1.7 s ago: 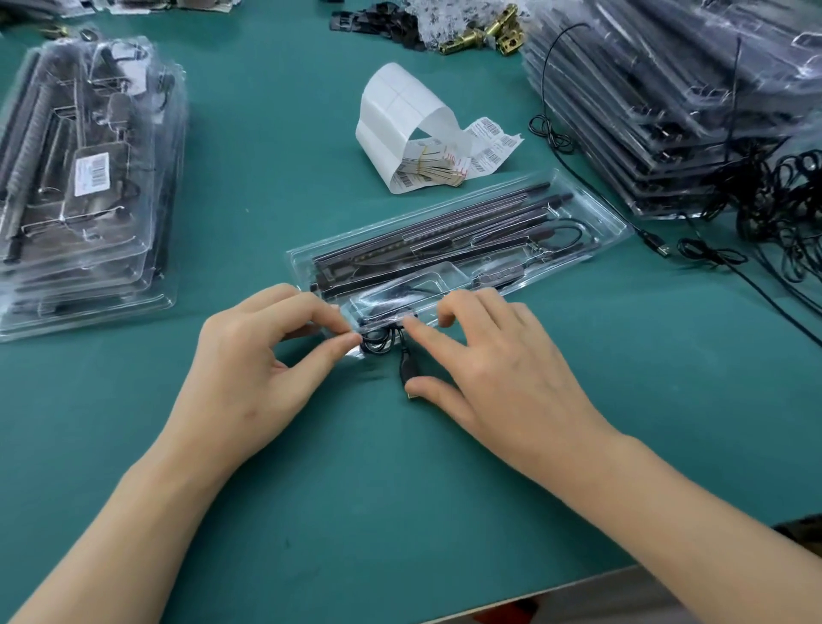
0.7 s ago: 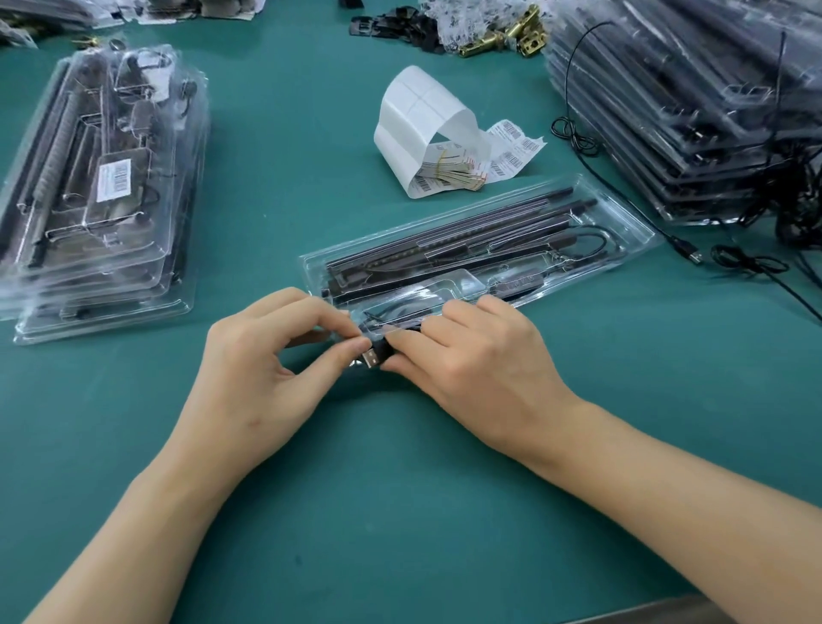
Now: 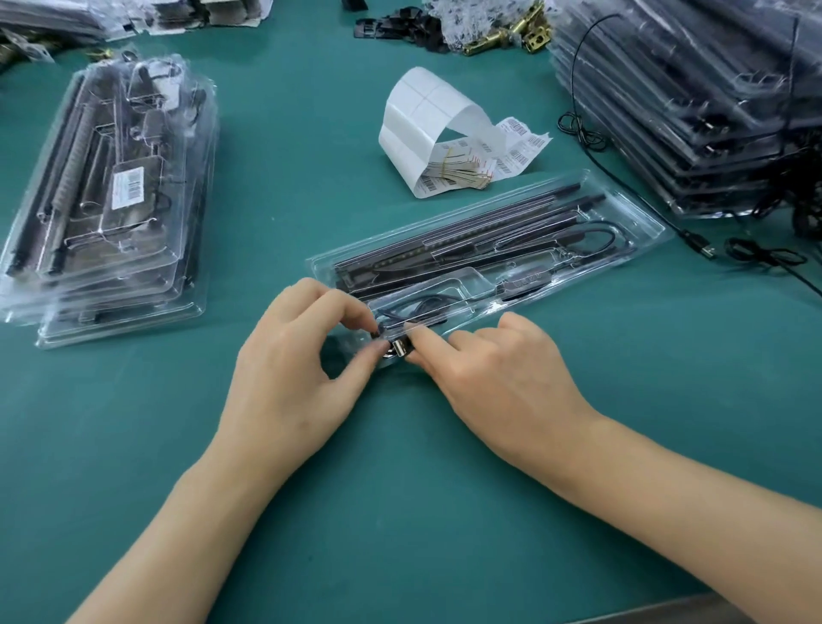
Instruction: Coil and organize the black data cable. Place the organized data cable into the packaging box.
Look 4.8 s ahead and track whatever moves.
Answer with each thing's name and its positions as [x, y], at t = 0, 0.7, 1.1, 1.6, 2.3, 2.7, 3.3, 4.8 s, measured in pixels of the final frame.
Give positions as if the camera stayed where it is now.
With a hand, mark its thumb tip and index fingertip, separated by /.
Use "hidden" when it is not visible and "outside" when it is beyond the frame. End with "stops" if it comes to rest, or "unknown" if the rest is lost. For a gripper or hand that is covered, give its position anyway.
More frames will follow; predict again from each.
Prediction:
clear plastic blister package with black rods: [482, 259] [482, 258] [479, 258] [481, 256] [484, 256] [484, 254] [489, 260] [486, 279]
coiled black USB cable: [414, 316] [411, 313] [408, 311] [406, 315] [408, 314] [413, 323] [409, 316] [391, 332]
left hand: [378, 344]/[369, 331] [379, 341]/[365, 308] [380, 341]/[358, 314] [382, 340]/[362, 316] [369, 349]/[377, 344] [392, 360]/[395, 338] [384, 359]/[390, 346] [447, 173]/[441, 165]
right hand: [419, 337]/[436, 339] [409, 336]/[440, 345] [426, 331]/[428, 352] [396, 344]/[413, 281] [391, 338]/[393, 310] [404, 360]/[395, 321] [432, 326]/[435, 328] [475, 161]/[477, 141]

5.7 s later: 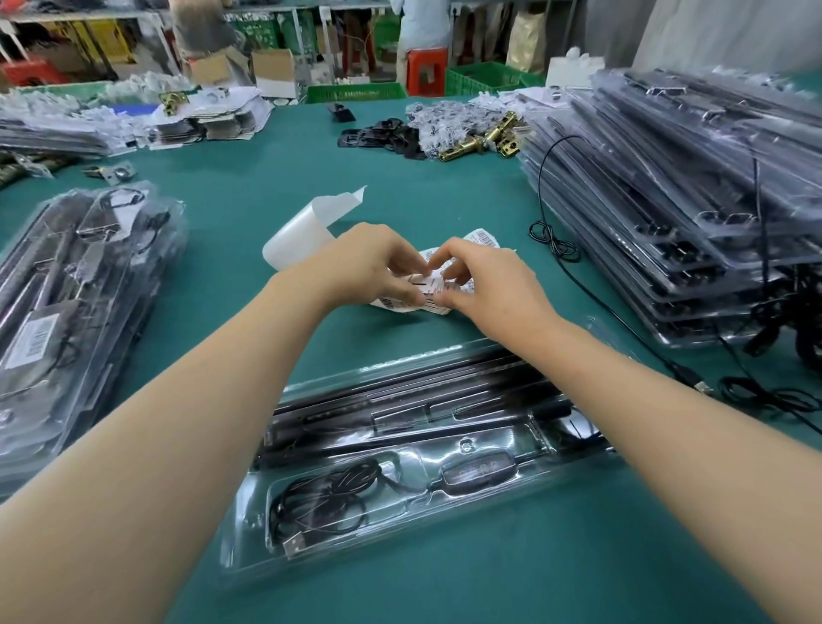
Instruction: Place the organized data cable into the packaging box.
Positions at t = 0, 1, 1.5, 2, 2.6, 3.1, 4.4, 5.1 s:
small white instruction card: [425, 283] [430, 280] [419, 279] [418, 274] [432, 276] [471, 258] [439, 570] [335, 619]
left hand: [424, 298]/[429, 274] [421, 274]/[430, 267] [423, 268]/[426, 279] [422, 299]/[419, 286] [423, 300]/[425, 272] [424, 298]/[418, 275] [313, 576]/[322, 502] [283, 555]/[272, 538]
right hand: [433, 296]/[433, 270] [433, 299]/[435, 268] [421, 264]/[421, 266] [434, 268]/[438, 269] [468, 271]/[467, 268] [518, 249]/[515, 236] [447, 494]/[437, 578] [346, 567]/outside

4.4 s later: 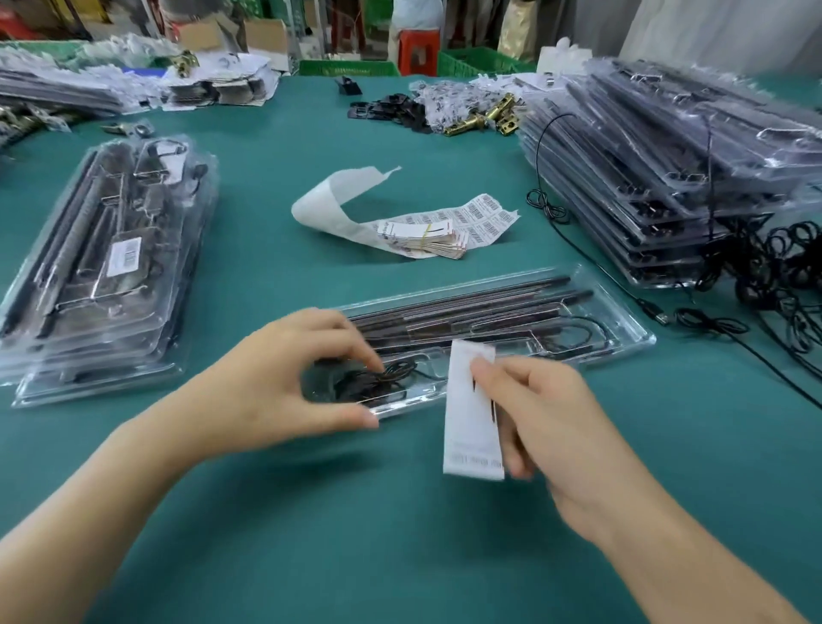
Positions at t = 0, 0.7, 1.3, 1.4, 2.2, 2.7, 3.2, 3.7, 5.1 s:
clear plastic blister package with black rods: [475, 337] [464, 342] stops
small white instruction card: [473, 412] [384, 453] [359, 459] [354, 461] [403, 424] [380, 406] [386, 388] stops
left hand: [380, 420]/[380, 376] [354, 409]/[344, 399] [354, 402]/[341, 400] [354, 398]/[340, 400] [350, 383]/[330, 391] [351, 385]/[331, 391] [349, 383]/[331, 394] [349, 384]/[330, 394] [355, 406]/[337, 409]
right hand: [476, 366]/[474, 411] [398, 423]/[393, 465] [372, 427]/[355, 461] [365, 428]/[350, 462] [419, 404]/[413, 438] [411, 408]/[410, 415] [416, 389]/[423, 387] [395, 482]/[381, 408] [414, 472]/[415, 419]

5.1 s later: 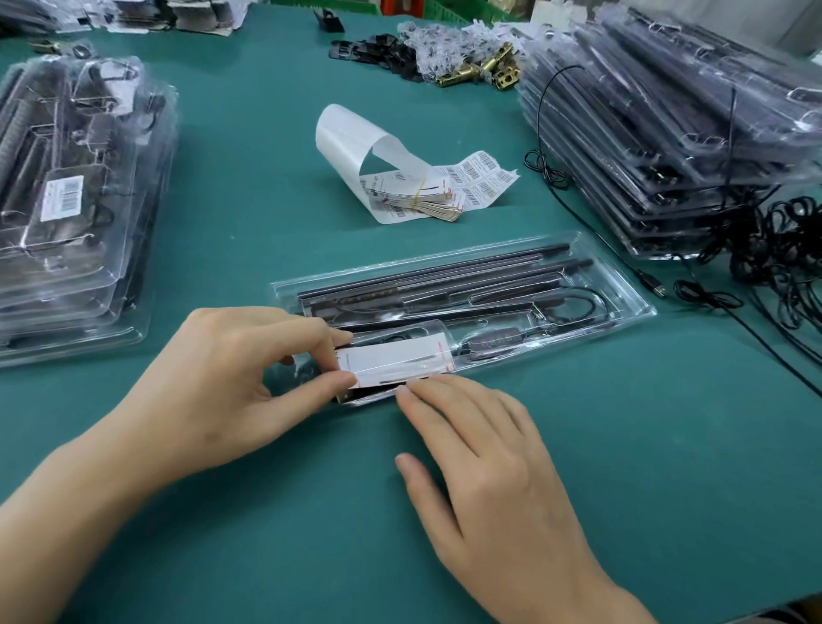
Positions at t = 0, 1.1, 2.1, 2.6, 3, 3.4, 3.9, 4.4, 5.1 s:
clear plastic blister package with black rods: [460, 310] [461, 311] [471, 309] [475, 312] [476, 312] [502, 270] [502, 270] [496, 270] [495, 264]
coiled black USB cable: [369, 391] [369, 391] [369, 391] [369, 391] [369, 391] [382, 303] [372, 302] [356, 312] hidden
left hand: [348, 378]/[327, 382] [342, 424]/[351, 395] [310, 440]/[308, 418] [271, 395]/[311, 389] [295, 390]/[306, 384] [311, 352]/[298, 338] [304, 338]/[292, 341] [304, 357]/[297, 338] [291, 344]/[295, 340]
right hand: [411, 449]/[411, 392] [417, 421]/[400, 378] [383, 438]/[351, 385] [381, 439]/[346, 385] [373, 429]/[363, 359] [352, 327]/[368, 291] [333, 329]/[346, 292] [298, 334]/[312, 325] [282, 325]/[302, 327]

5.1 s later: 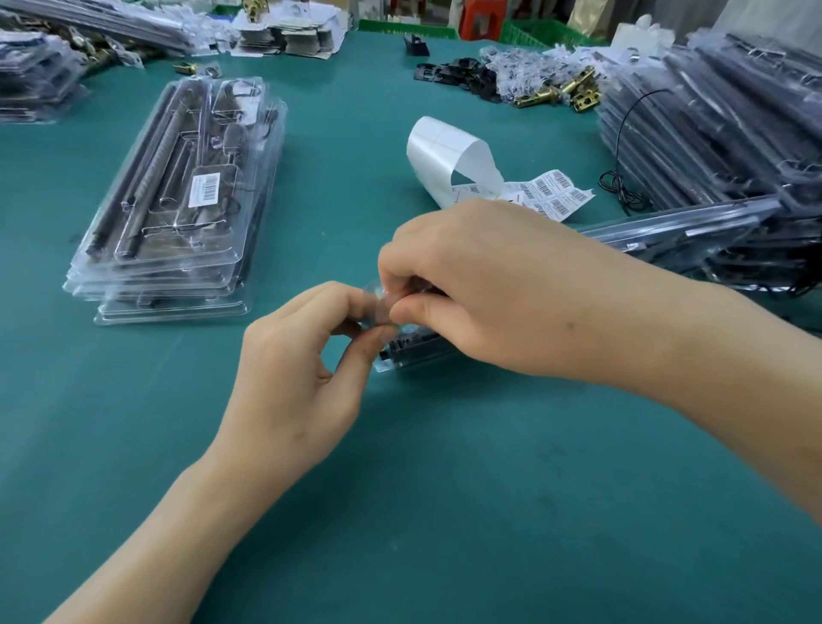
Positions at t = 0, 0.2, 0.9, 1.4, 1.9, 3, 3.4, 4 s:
clear plastic blister package with black rods: [578, 268] [575, 263] [495, 295] [512, 313] [509, 319] [472, 357] [473, 338] [496, 347]
coiled black USB cable: hidden hidden [409, 285] [383, 300] hidden [360, 314] hidden hidden
left hand: [381, 324]/[385, 321] [385, 318]/[389, 310] [352, 282]/[345, 255] [528, 307]/[475, 277] [511, 302]/[482, 286] [498, 262]/[465, 293] [645, 263]/[646, 236] [675, 270]/[673, 256]
right hand: [382, 304]/[399, 307] [383, 294]/[396, 291] [578, 237]/[567, 226] [554, 251]/[546, 248] [537, 304]/[528, 243] [638, 270]/[619, 276] [682, 248]/[670, 228] [697, 261]/[696, 245]

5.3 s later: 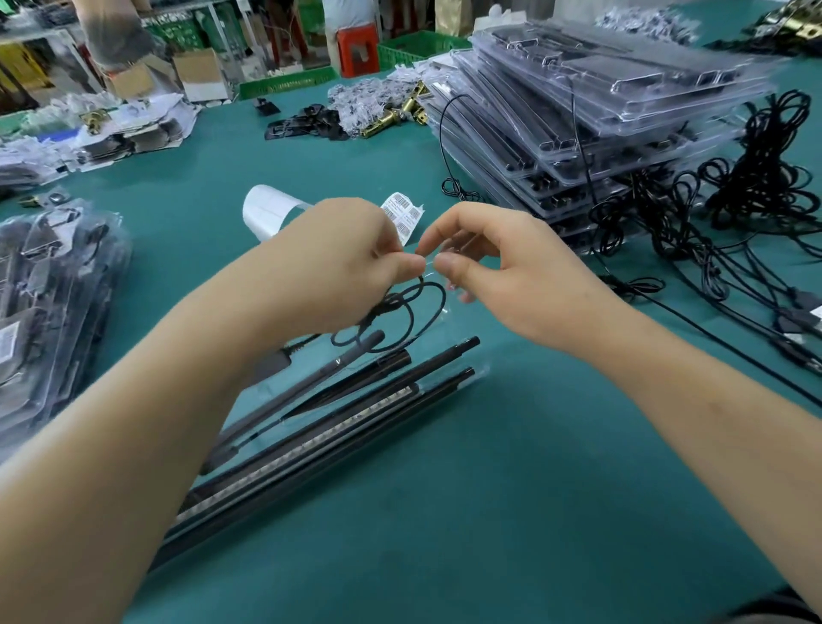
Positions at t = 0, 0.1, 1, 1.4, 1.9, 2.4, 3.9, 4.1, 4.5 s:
clear plastic blister package with black rods: [276, 418] [267, 416] [305, 449] [296, 443] [305, 422] [309, 421] [334, 418] stops
white strip of barcode labels: [283, 212] [283, 212] [283, 212] [283, 212] [283, 212] [283, 212] [301, 255] [281, 268] [234, 281]
left hand: [422, 253]/[381, 279] [405, 243]/[384, 275] [407, 319]/[390, 327] [401, 314]/[400, 322] [403, 299]/[412, 297] [427, 317]/[425, 282] [275, 264]/[279, 235] [232, 291]/[229, 262] [177, 293]/[179, 285]
right hand: [438, 260]/[420, 258] [430, 256]/[412, 251] [416, 299]/[405, 306] [427, 299]/[409, 305] [433, 302]/[432, 302] [439, 302]/[456, 296] [450, 292]/[452, 284] [456, 303]/[434, 289] [457, 305]/[428, 299]

